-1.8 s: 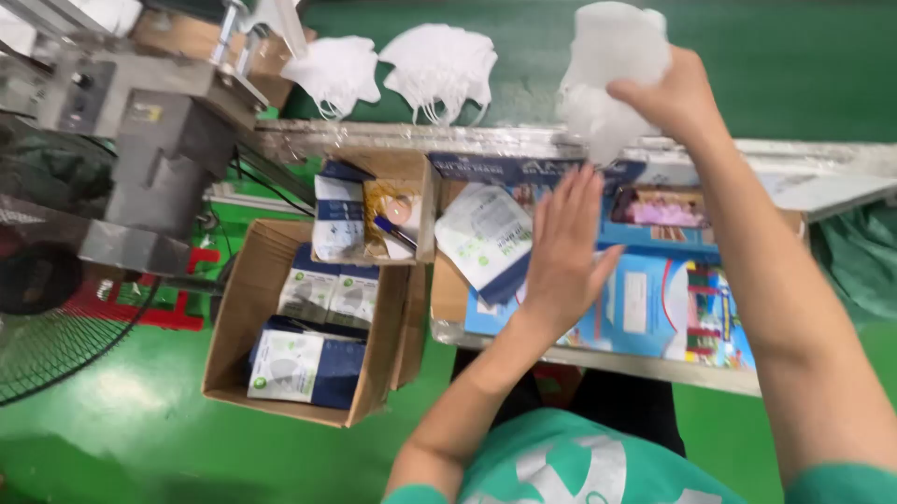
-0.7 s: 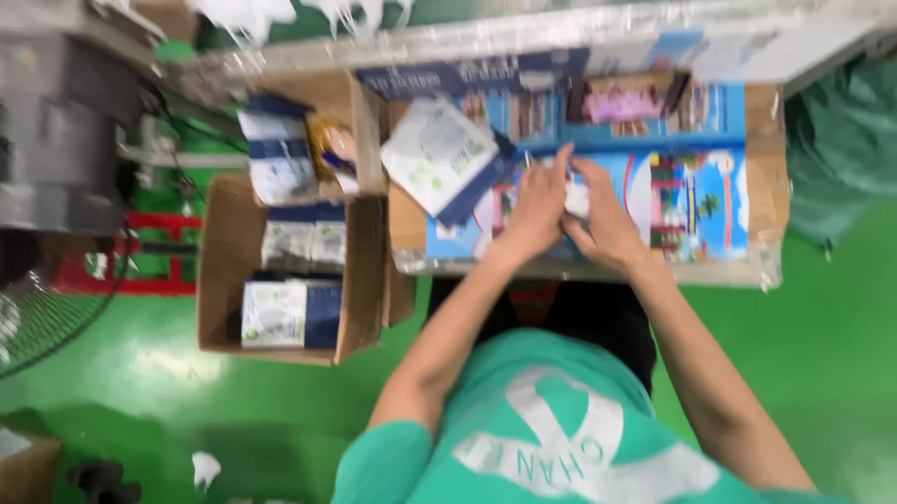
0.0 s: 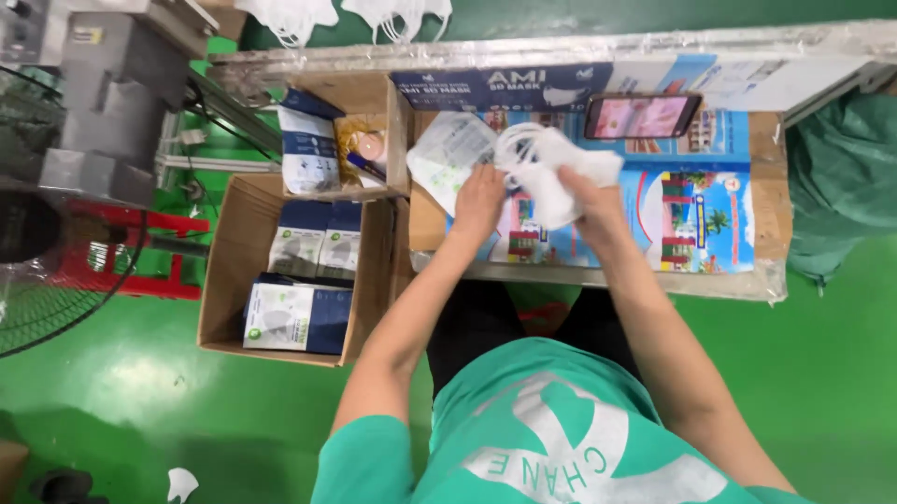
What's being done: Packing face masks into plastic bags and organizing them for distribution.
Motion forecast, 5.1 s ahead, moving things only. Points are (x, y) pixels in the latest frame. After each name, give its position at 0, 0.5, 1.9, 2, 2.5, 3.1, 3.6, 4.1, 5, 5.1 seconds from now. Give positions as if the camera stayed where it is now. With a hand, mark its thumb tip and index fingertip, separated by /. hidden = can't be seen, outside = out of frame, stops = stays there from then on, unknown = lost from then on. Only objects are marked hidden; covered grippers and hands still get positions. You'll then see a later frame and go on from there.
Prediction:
white and navy mask pouch: (455, 161) (506, 114) (856, 495) outside outside hidden outside hidden hidden hidden
left hand: (494, 193)/(498, 186) (518, 168)/(514, 162) (622, 404)/(646, 386) (634, 399)/(659, 362) (491, 395)/(485, 387) outside outside/(542, 475) outside outside outside
right hand: (563, 174)/(560, 158) (552, 184)/(564, 179) (628, 384)/(638, 369) (621, 405)/(625, 391) (625, 382)/(625, 363) (564, 490)/(549, 409) (697, 316)/(699, 306) (698, 503)/(687, 481) unknown

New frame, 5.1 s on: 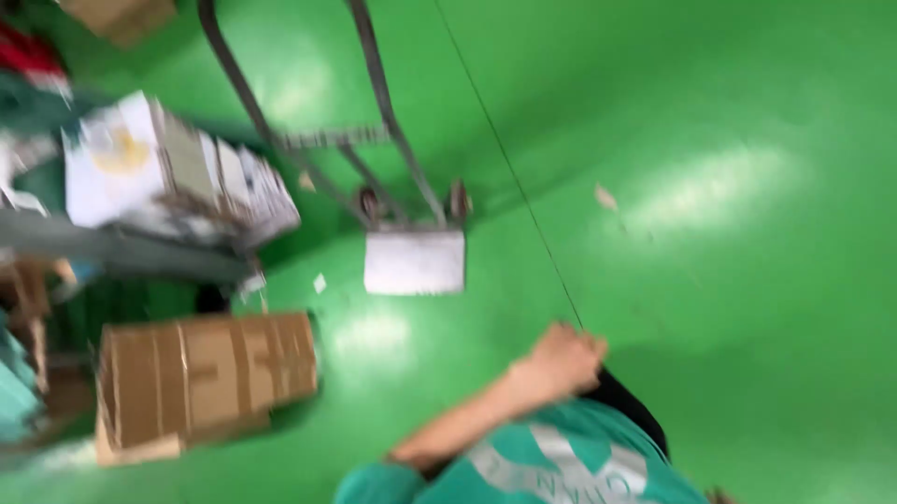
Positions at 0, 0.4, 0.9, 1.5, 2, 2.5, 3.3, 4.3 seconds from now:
red plastic stool: hidden hidden hidden (399, 68) (399, 68) (399, 68) (527, 112) (539, 112)
filled mint-green mask pouch: hidden hidden hidden hidden hidden (785, 123) outside hidden
left hand: (593, 387)/(592, 356) (583, 411)/(590, 382) (490, 410)/(492, 385) (424, 400)/(422, 396) (411, 410)/(409, 404) (281, 178)/(279, 172) (471, 123)/(461, 75) (520, 132)/(533, 128)
right hand: (699, 475)/(699, 475) (708, 318)/(707, 311) unknown

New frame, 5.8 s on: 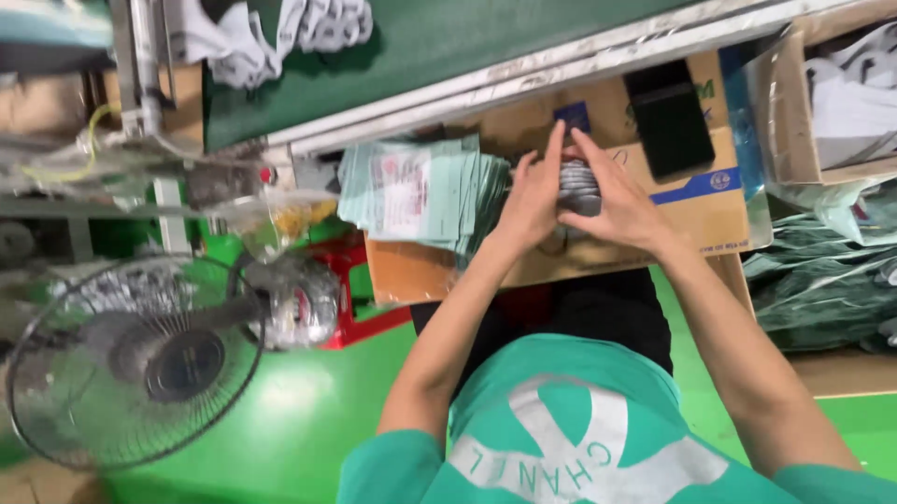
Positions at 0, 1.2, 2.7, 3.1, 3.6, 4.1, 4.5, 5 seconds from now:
stack of gray masks: (577, 185) (582, 232) (493, 194) (505, 199) (463, 200) (464, 240) (512, 270) (542, 265)
mint-green mask pouch: (404, 192) (404, 192) (348, 184) (407, 193) (383, 235) (410, 291) (446, 295) (475, 273)
left hand: (564, 209)/(553, 128) (508, 245)/(505, 229) (387, 204)/(382, 200) (393, 267)/(365, 243) (403, 270)/(390, 249) (430, 348)/(426, 331) (394, 307)/(393, 299) (421, 284)/(421, 281)
right hand: (566, 226)/(580, 135) (530, 251)/(515, 211) (440, 195)/(444, 184) (469, 217)/(472, 193) (465, 275)/(457, 253) (485, 279)/(478, 257) (495, 268)/(492, 260) (522, 216)/(523, 211)

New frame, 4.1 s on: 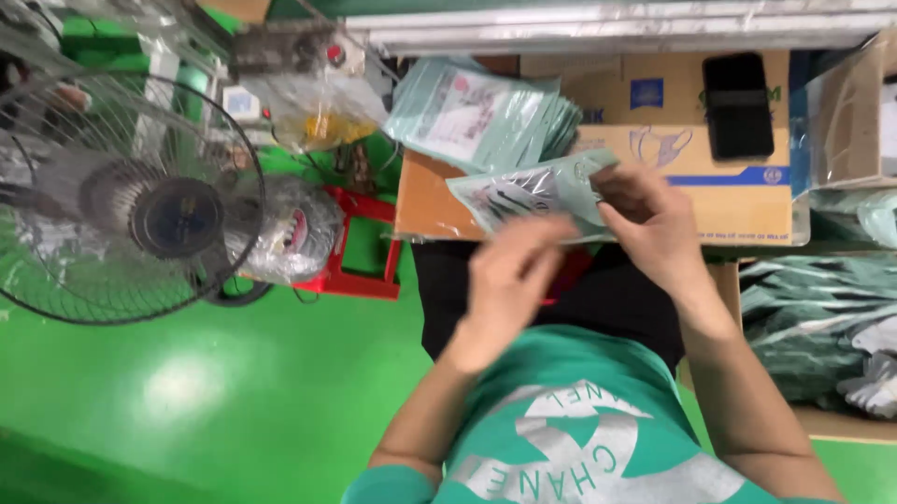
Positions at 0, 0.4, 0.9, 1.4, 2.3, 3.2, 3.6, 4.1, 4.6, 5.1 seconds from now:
stack of gray masks: (530, 199) (556, 235) (588, 217) hidden hidden hidden hidden hidden hidden hidden
mint-green mask pouch: (533, 196) (559, 210) (590, 193) hidden hidden hidden hidden hidden hidden hidden
stack of gray masks: hidden hidden hidden outside (612, 64) (680, 165) (670, 175) (660, 181) (657, 110) (549, 155)
mint-green mask pouch: (469, 115) (469, 115) (469, 115) (469, 115) (469, 115) (469, 115) (469, 115) (469, 115) (518, 58) (472, 60)
left hand: (562, 244)/(567, 223) (510, 210)/(512, 201) (549, 189)/(546, 188) (467, 142)/(427, 144) (580, 99)/(575, 60) (640, 191)/(632, 139) (654, 224)/(621, 136) (649, 203)/(624, 126) (519, 128)/(517, 118) (507, 142)/(514, 123)
right hand: (599, 207)/(597, 184) (609, 199)/(611, 189) (640, 159)/(644, 153) (719, 15)/outside outside (665, 201)/(719, 103) (663, 206)/(715, 126) (641, 205)/(698, 121) (685, 101)/(675, 96) (555, 138)/(559, 128)

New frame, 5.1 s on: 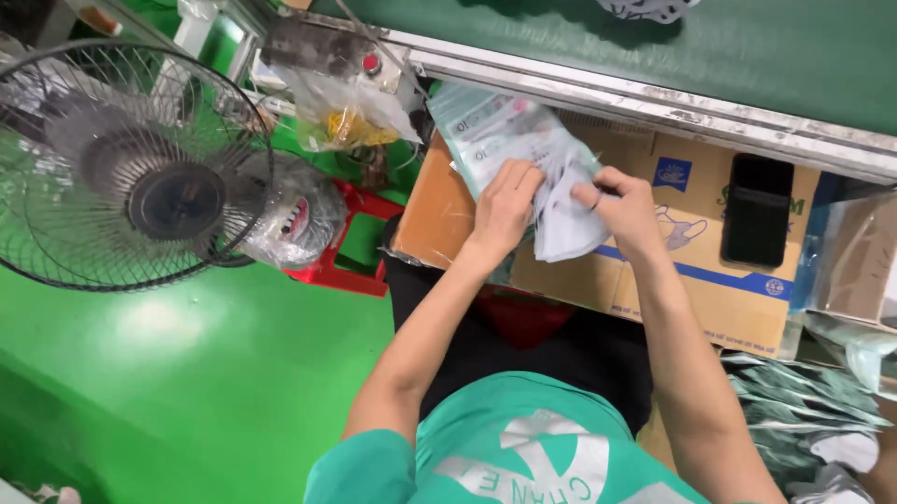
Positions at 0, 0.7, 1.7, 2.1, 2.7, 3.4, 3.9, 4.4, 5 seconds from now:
red plastic stool: (524, 321) (524, 321) (524, 321) (524, 321) (524, 321) (518, 337) (531, 362) (521, 313) (521, 313)
stack of gray masks: (568, 210) (596, 241) (633, 297) (662, 325) (642, 302) (882, 51) hidden hidden hidden
mint-green mask pouch: (507, 143) (545, 177) (600, 268) (634, 296) (641, 284) (872, 42) (872, 42) hidden hidden
stack of gray masks: hidden hidden outside outside outside outside (549, 28) (595, 105) (663, 219)
left hand: (528, 192)/(539, 177) (579, 249)/(566, 229) (583, 265)/(590, 250) (602, 269)/(605, 261) (633, 278)/(634, 262) (522, 343)/(541, 299) (547, 316)/(561, 275) (624, 272)/(641, 243) (641, 246)/(645, 161)
right hand: (577, 197)/(584, 186) (620, 239)/(660, 215) (702, 291)/(736, 269) (711, 271)/(713, 272) (665, 281)/(667, 272) (819, 141)/(844, 98) (578, 62)/(539, 34) unknown

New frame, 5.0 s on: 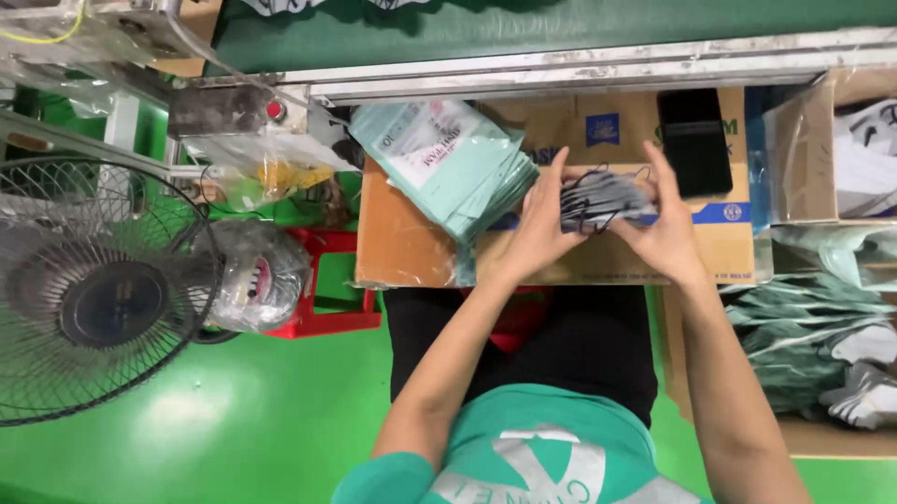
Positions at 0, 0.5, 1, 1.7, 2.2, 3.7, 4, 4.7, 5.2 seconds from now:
stack of gray masks: (605, 200) (598, 196) (548, 140) (554, 201) (500, 214) (651, 308) (603, 305) hidden hidden
mint-green mask pouch: (432, 151) (432, 151) (424, 149) (503, 153) (455, 185) (676, 289) (611, 282) hidden hidden
stack of gray masks: hidden hidden hidden hidden outside outside outside outside (613, 80)
left hand: (593, 233)/(567, 150) (583, 222)/(567, 159) (466, 162)/(465, 154) (539, 220)/(538, 210) (497, 238)/(485, 221) unknown
right hand: (599, 227)/(637, 141) (603, 219)/(626, 152) (576, 130)/(567, 127) (567, 180)/(580, 162) (543, 234)/(545, 217) (689, 267)/(691, 253) (631, 271)/(628, 256) outside (675, 82)/(656, 50)

